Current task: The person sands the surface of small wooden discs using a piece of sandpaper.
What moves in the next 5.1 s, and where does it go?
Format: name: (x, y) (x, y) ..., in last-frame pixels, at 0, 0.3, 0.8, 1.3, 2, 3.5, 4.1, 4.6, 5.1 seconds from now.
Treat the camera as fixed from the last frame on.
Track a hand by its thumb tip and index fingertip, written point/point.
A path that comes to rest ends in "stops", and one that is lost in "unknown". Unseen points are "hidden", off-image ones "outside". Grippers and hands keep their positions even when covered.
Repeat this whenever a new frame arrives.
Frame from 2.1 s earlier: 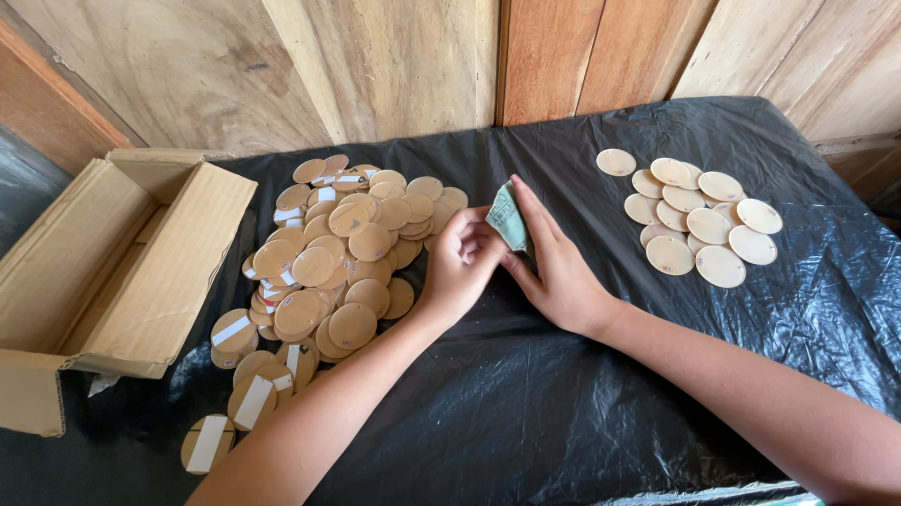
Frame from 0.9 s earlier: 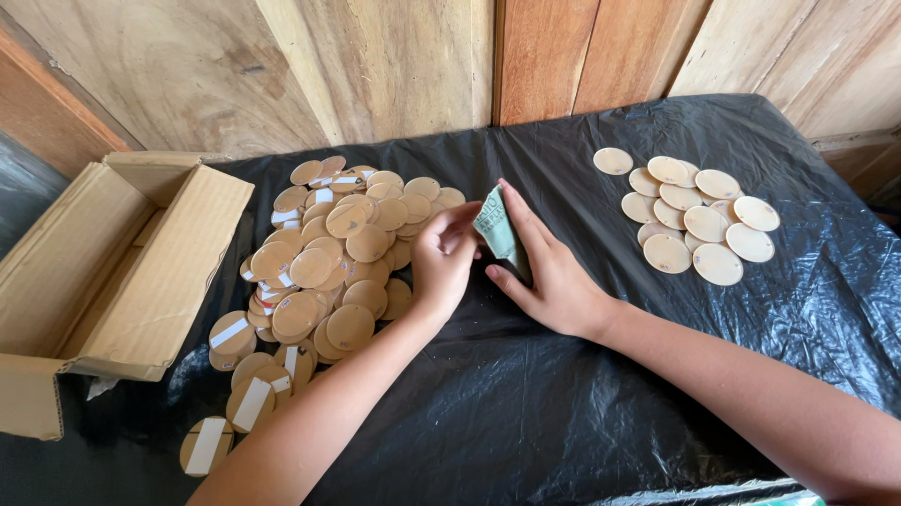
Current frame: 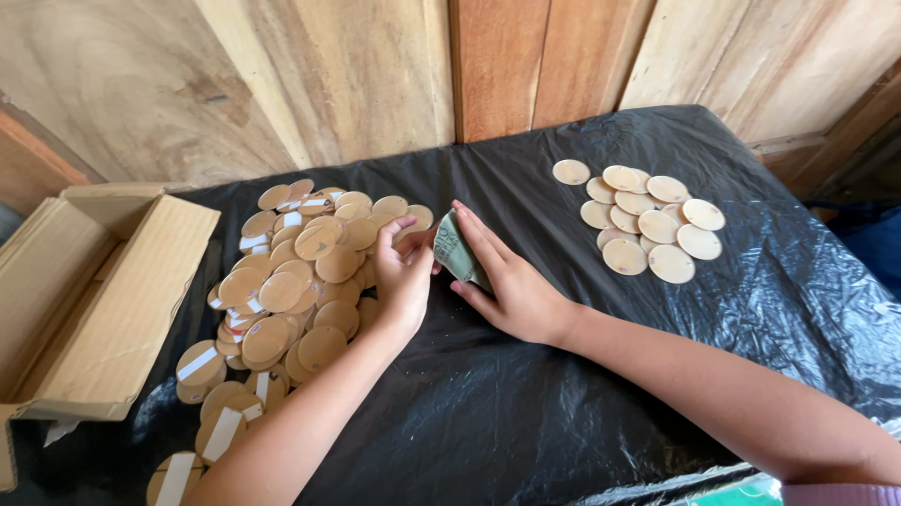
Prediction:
folded green sandpaper: (456, 250) (469, 244) (469, 231) (439, 231) (490, 233) (494, 229) (471, 240) stops
small wooden disc: (434, 253) (461, 262) (533, 147) (650, 228) stops
small wooden disc: (359, 233) (359, 233) hidden hidden hidden (460, 230) (453, 238) stops
left hand: (434, 235)/(416, 218) (453, 251)/(435, 223) (531, 126)/(512, 108) (655, 200)/(655, 196) (405, 251)/(401, 225) (450, 226)/(440, 216) (452, 233)/(448, 223) (454, 239)/(450, 228) (469, 243)/(441, 214)
right hand: (450, 284)/(456, 208) (455, 284)/(461, 211) (475, 255)/(463, 218) (461, 248)/(459, 238) (493, 246)/(473, 216) (498, 229)/(480, 196) (499, 266)/(461, 206) (487, 267)/(457, 214) (469, 257)/(464, 208)

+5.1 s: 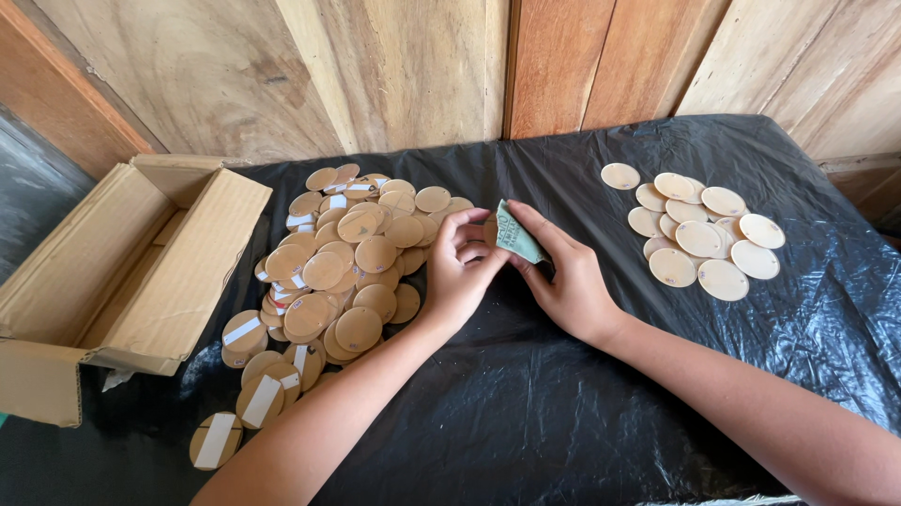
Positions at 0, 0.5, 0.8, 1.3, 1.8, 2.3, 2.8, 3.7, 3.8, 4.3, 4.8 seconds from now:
small wooden disc: (493, 232) (485, 222) (481, 217) (480, 222) (477, 225) (477, 228) (490, 239) (513, 260) (512, 260) (505, 260) (498, 260)
left hand: (510, 241)/(484, 209) (495, 239)/(490, 214) (482, 229)/(472, 207) (479, 229)/(470, 210) (471, 223)/(463, 211) (472, 226)/(470, 217) (501, 249)/(492, 217) (508, 242)/(501, 225) (503, 241)/(494, 224) (493, 241)/(493, 231) (494, 243)/(488, 236)
right hand: (512, 254)/(511, 204) (509, 262)/(507, 207) (503, 269)/(505, 207) (501, 270)/(502, 211) (501, 271)/(502, 214) (498, 273)/(499, 211) (501, 266)/(507, 207) (502, 272)/(511, 202) stops

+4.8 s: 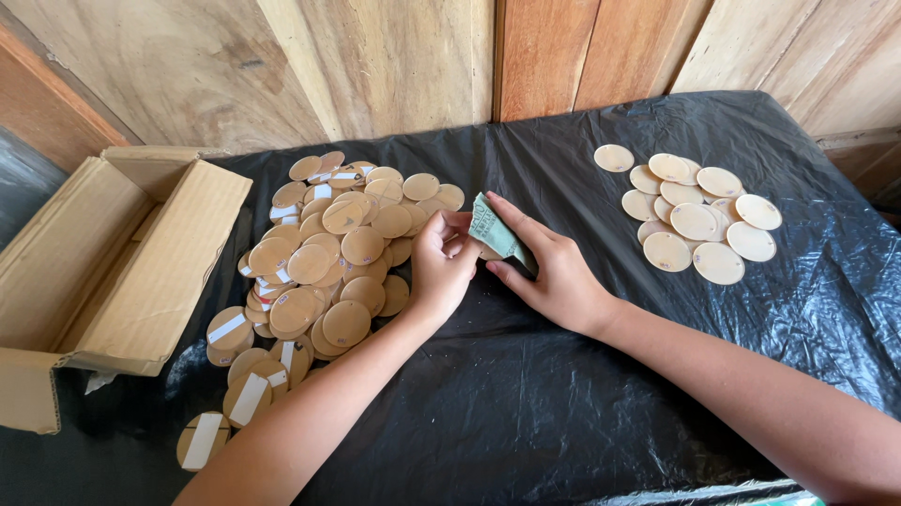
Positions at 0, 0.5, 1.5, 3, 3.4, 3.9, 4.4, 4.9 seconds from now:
small wooden disc: (487, 250) (479, 238) (464, 213) (504, 253) (464, 210) (498, 244) (497, 240) (496, 235)
left hand: (483, 232)/(477, 225) (483, 230)/(470, 207) (463, 220)/(458, 206) (501, 239)/(498, 219) (472, 222)/(456, 207) (492, 233)/(487, 211) (484, 230)/(473, 209) (491, 225)/(482, 206)

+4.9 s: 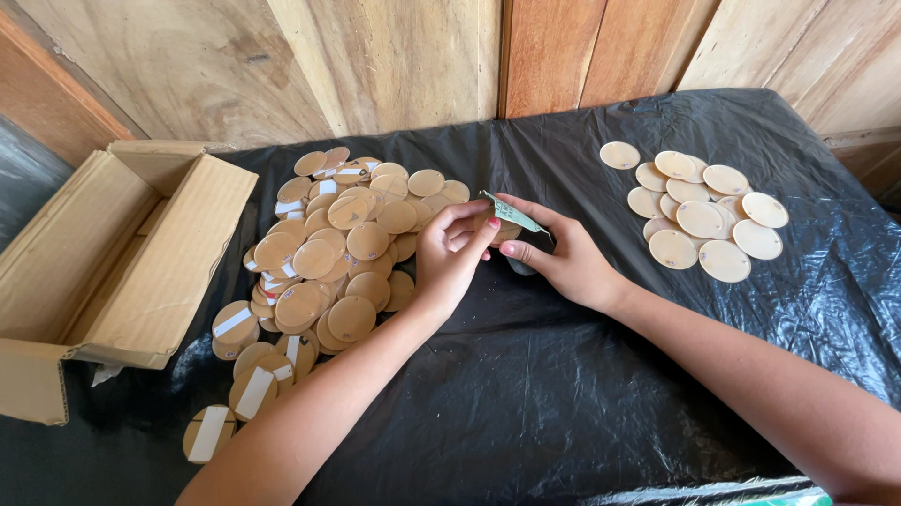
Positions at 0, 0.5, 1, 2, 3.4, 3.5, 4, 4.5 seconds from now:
folded green sandpaper: (515, 216) (522, 211) (534, 221) (509, 218) (508, 218) (501, 217) (505, 219) (497, 221)
small wooden disc: (503, 231) (500, 219) (504, 218) (495, 234) hidden hidden hidden (473, 208)
left hand: (497, 221)/(488, 202) (506, 228)/(493, 193) (499, 234)/(494, 195) (496, 221)/(487, 210) (501, 226)/(491, 198) (490, 222)/(479, 191) (511, 239)/(500, 206) (484, 223)/(471, 197)
right hand: (492, 247)/(496, 194) (494, 243)/(501, 188) (498, 237)/(504, 191) (508, 248)/(514, 186) (507, 250)/(509, 188) stops

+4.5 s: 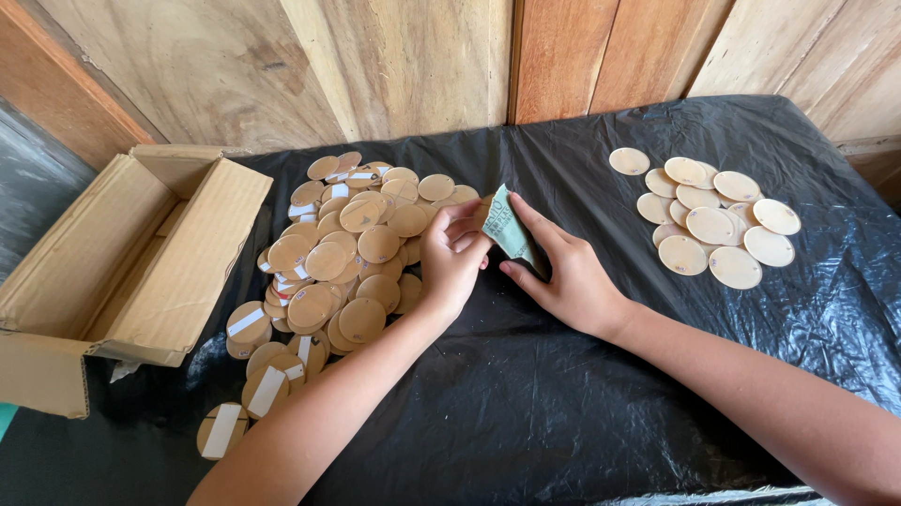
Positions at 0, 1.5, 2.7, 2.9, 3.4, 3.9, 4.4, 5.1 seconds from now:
folded green sandpaper: (507, 226) (516, 225) (495, 254) (499, 261) (488, 262) (478, 264) (508, 262) (519, 230)
small wooden disc: (483, 214) (508, 243) (457, 234) (462, 187) (658, 137) (656, 148) stops
left hand: (494, 228)/(481, 203) (502, 229)/(485, 202) (444, 212)/(428, 210) (453, 163)/(447, 155) (643, 131)/(643, 116) (635, 146)/(628, 139) (456, 194)/(467, 186) (437, 224)/(455, 199)
right hand: (506, 266)/(512, 194) (507, 267)/(511, 197) (510, 277)/(487, 235) (522, 271)/(488, 243) (522, 285)/(536, 285) (525, 281)/(522, 275) (527, 263)/(495, 243) (534, 230)/(512, 219)

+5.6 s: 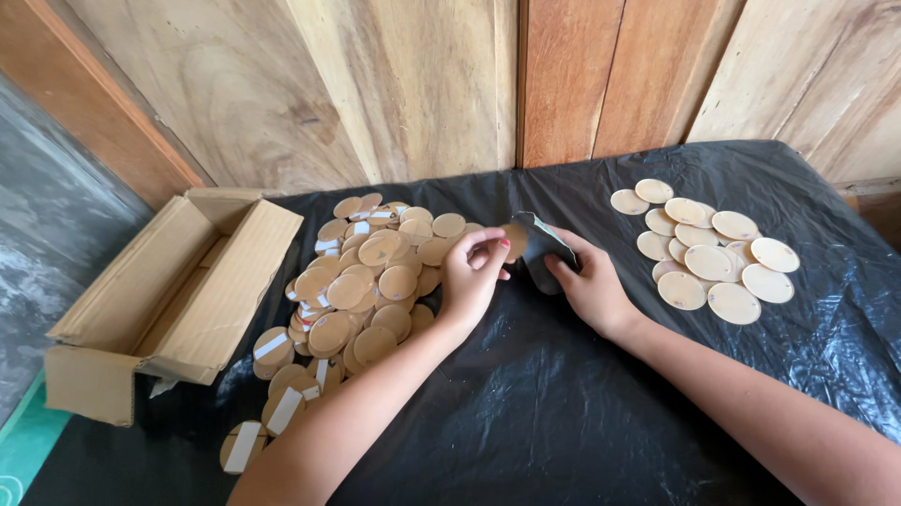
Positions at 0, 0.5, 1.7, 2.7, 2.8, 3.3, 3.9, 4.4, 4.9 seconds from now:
folded green sandpaper: (543, 250) (521, 256) (525, 249) (524, 249) (524, 248) (522, 250) (521, 250) (517, 252) (524, 248)
small wooden disc: (510, 243) (493, 235) (507, 252) (516, 266) (515, 266) (514, 265) (512, 264) (499, 237) hidden
left hand: (506, 243)/(502, 234) (499, 244)/(486, 216) (521, 261)/(511, 231) (518, 254)/(511, 236) (528, 259)/(510, 231) (520, 259)/(508, 232) (512, 252)/(502, 244) (498, 242)/(492, 230) (520, 265)/(504, 230)
right hand: (549, 258)/(535, 223) (546, 277)/(511, 233) (556, 276)/(523, 223) (533, 277)/(523, 227) (534, 274)/(525, 224) (528, 278)/(522, 226) stops

